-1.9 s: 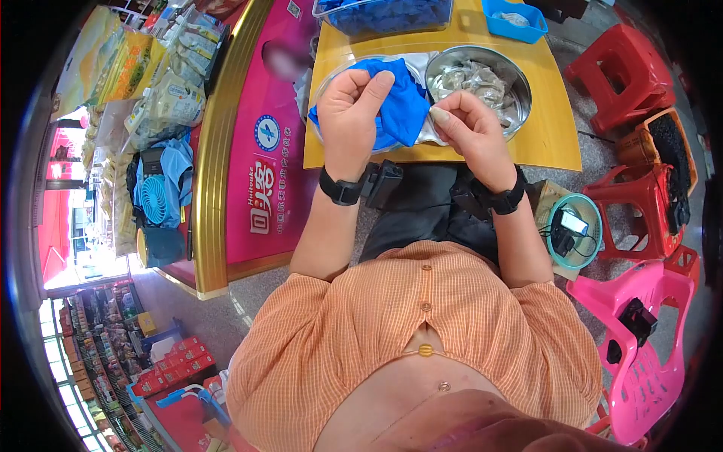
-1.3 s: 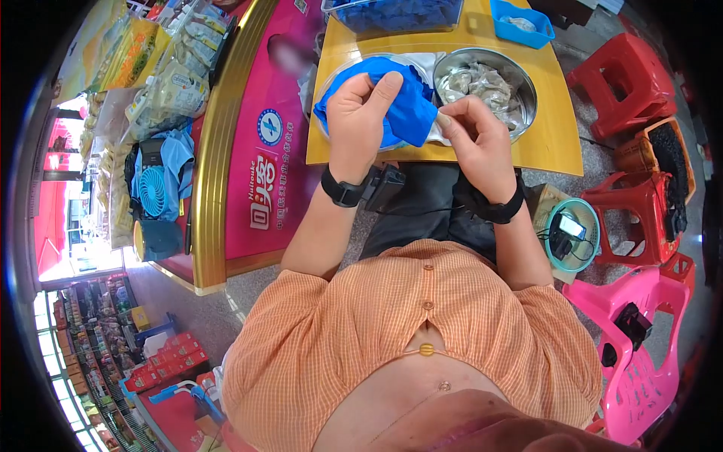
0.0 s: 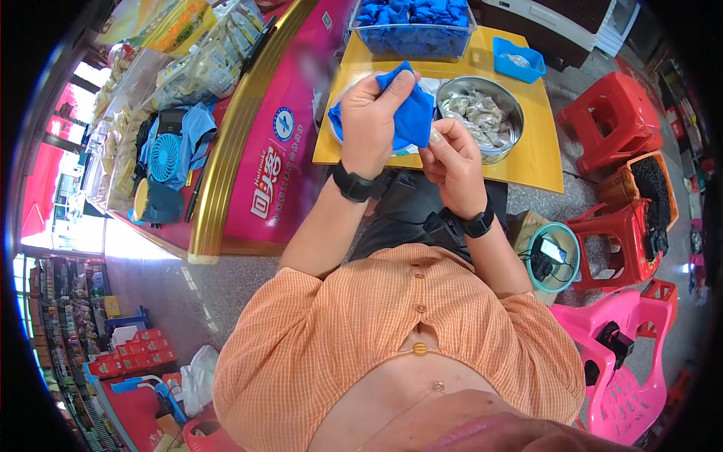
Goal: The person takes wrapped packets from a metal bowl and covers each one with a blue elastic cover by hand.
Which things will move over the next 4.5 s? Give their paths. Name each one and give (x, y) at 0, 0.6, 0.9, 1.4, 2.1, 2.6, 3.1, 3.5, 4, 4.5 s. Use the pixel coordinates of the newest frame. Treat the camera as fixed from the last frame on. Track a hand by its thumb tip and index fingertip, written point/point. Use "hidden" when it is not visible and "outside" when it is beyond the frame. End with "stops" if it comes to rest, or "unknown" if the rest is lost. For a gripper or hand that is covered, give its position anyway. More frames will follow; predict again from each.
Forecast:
blue fabric cover: (411, 108) (422, 116) (428, 128) (386, 98) (426, 123) (465, 107) (463, 112) (457, 101) (439, 91) (456, 119)
wooden stick: (432, 128) (445, 133) (451, 135) (497, 138) (529, 141) (541, 157) stops
left hand: (404, 75)/(412, 76) (411, 77)/(421, 75) (429, 82)/(443, 89) (372, 61)/(385, 58) (434, 100)/(443, 92) (436, 88)/(441, 89) (459, 113)/(457, 114) (451, 101)/(450, 105) (431, 91)/(432, 91) (444, 96)/(441, 97)
right hand: (433, 131)/(428, 135) (453, 138)/(446, 138) (459, 141)/(457, 140) (483, 133)/(478, 129) (532, 129)/(534, 117) (474, 117)/(474, 116) (470, 118)/(466, 119) (462, 113)/(459, 113) (498, 119)/(479, 110) (491, 113)/(489, 109)

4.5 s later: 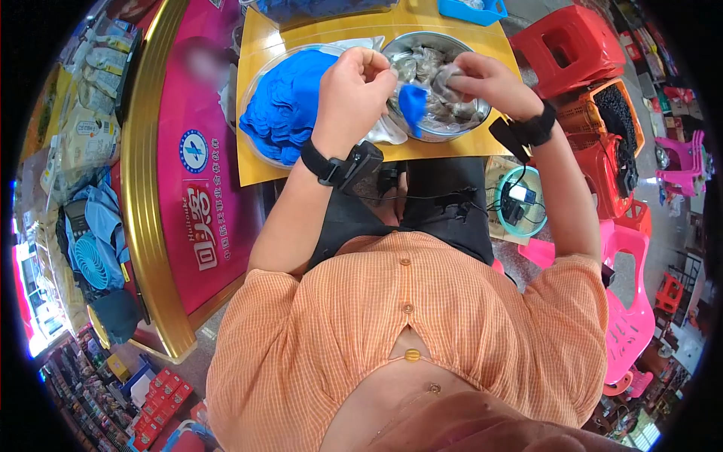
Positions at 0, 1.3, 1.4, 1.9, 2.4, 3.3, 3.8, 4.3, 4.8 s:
blue fabric cover: (412, 106) (432, 80) (432, 81) (421, 80) (403, 81) (424, 72) (431, 81) (410, 68) (408, 58)
left hand: (391, 76)/(385, 77) (416, 73)/(421, 78) (413, 72)/(417, 75) (419, 82)/(417, 73) (396, 84)/(398, 74) (414, 83)/(411, 80) (428, 89)/(425, 88) (401, 70)/(395, 65) (398, 60)/(391, 55)
right hand: (454, 84)/(448, 76) (451, 81)/(444, 81) (450, 81)/(442, 81) (437, 86)/(426, 94) unknown

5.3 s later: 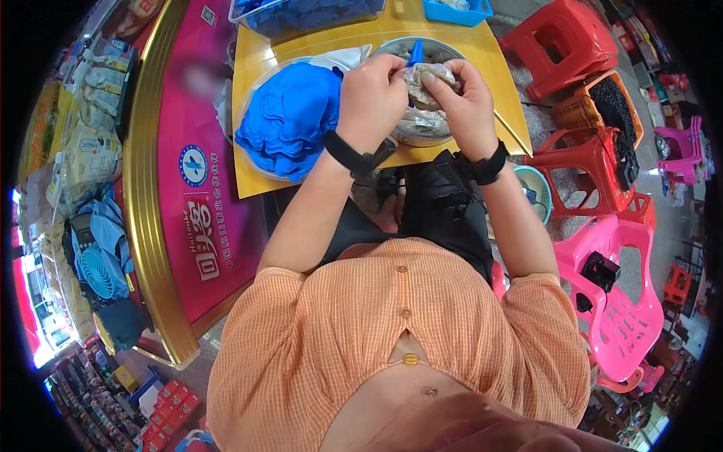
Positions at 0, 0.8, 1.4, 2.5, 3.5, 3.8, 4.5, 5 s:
blue fabric cover: (416, 54) (421, 60) (425, 64) (428, 67) (419, 70) (426, 71) (424, 68) (419, 65)
clear-wrapped beige packet: (429, 85) (435, 95) (429, 99) (432, 97) (430, 105) (433, 106) (423, 112) (429, 102)
left hand: (402, 71)/(400, 64) (421, 80)/(417, 72) (413, 81)/(411, 75) stops
right hand: (426, 78)/(433, 73) (432, 78)/(437, 81) (430, 81)/(423, 78) (426, 83)/(439, 71) (438, 90)/(432, 79) (430, 95)/(427, 88) (426, 89)/(415, 85) (428, 78)/(430, 80)

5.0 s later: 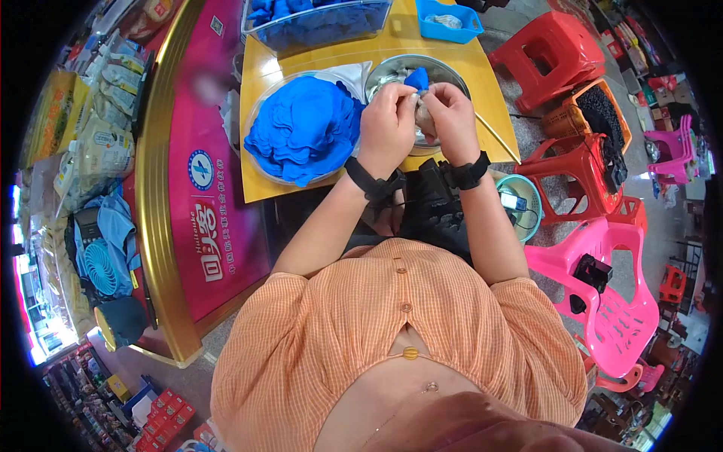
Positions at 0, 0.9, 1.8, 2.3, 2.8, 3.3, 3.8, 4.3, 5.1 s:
blue fabric cover: (417, 80) (418, 77) (410, 74) (420, 71) (412, 66) (407, 64) (418, 68) (415, 71) (414, 76)
clear-wrapped beige packet: (425, 114) (434, 97) (423, 102) (425, 100) (413, 100) (413, 98) (418, 96) (414, 105) (404, 86)
left hand: (412, 98)/(411, 94) (413, 87)/(411, 83) (410, 83)/(412, 81) (415, 84)/(411, 81) (400, 80)/(402, 80) (401, 79)/(405, 77) (406, 85)/(403, 78) (409, 80)/(410, 80) (415, 80)/(407, 80)
right hand: (424, 92)/(426, 94) (435, 95)/(433, 90) (431, 86)/(418, 81) (427, 79)/(435, 77) (427, 81)/(425, 85) (430, 78)/(422, 75) (423, 77)/(426, 74) (426, 85)/(423, 84) (426, 88)/(420, 85)

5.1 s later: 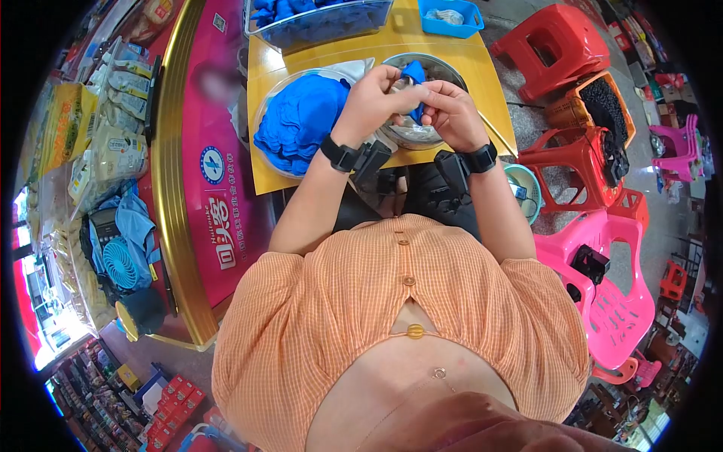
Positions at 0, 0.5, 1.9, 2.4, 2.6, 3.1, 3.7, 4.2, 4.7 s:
blue fabric cover: (413, 79) (405, 85) (415, 81) (407, 110) (405, 93) (409, 90) (404, 91) (400, 91) (403, 100)
clear-wrapped beige packet: (403, 88) (391, 85) (409, 98) (429, 90) (426, 85) (435, 89) (419, 101) stops
left hand: (413, 84)/(406, 82) (399, 86)/(395, 80) (402, 82)/(399, 88) (416, 83)/(410, 76) (423, 106)/(415, 76) (414, 93)/(407, 74) (405, 75)/(417, 77) (413, 84)/(405, 75) (413, 76)/(415, 81)
right hand: (424, 90)/(419, 86) (414, 94)/(411, 94) (423, 98)/(423, 90) (418, 95)/(418, 87) (435, 80)/(421, 86) (429, 91)/(427, 79) (414, 106)/(405, 97) (417, 102)/(412, 94) (412, 98)/(406, 93)

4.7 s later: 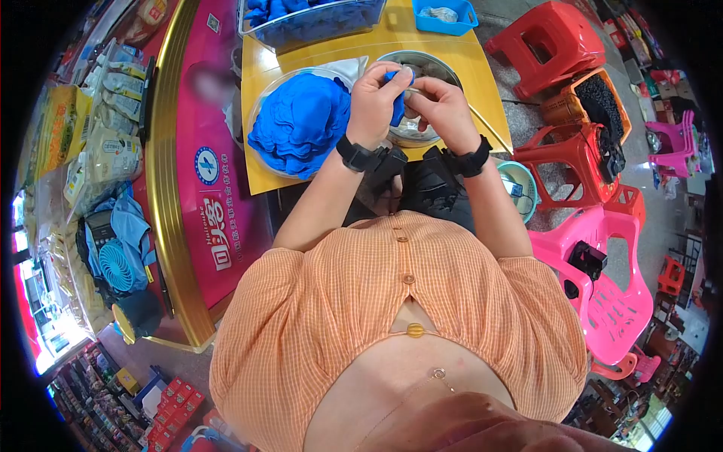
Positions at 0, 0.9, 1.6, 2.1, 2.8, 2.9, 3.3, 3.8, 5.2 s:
blue fabric cover: (396, 97) (398, 90) (410, 79) (411, 78) (415, 73) (421, 76) (416, 77) (420, 101) (406, 107)
clear-wrapped beige packet: (413, 102) (420, 96) (424, 100) (424, 100) (421, 99) (425, 99) (435, 90) (446, 95) (418, 113)
left hand: (407, 73)/(409, 78) (412, 74)/(411, 70) (425, 80)/(423, 72) (420, 74)/(428, 66) (404, 85)/(404, 85) (403, 84)/(407, 86) (409, 92)/(410, 94) (430, 105)/(421, 87) (395, 96)/(401, 90)
right hand: (406, 95)/(400, 91) (412, 97)/(408, 87) (424, 97)/(412, 85) (431, 99)/(422, 84) (419, 97)/(418, 87) (416, 100)/(419, 89) (423, 92)/(431, 83) (435, 93)/(435, 93) (416, 119)/(420, 106)

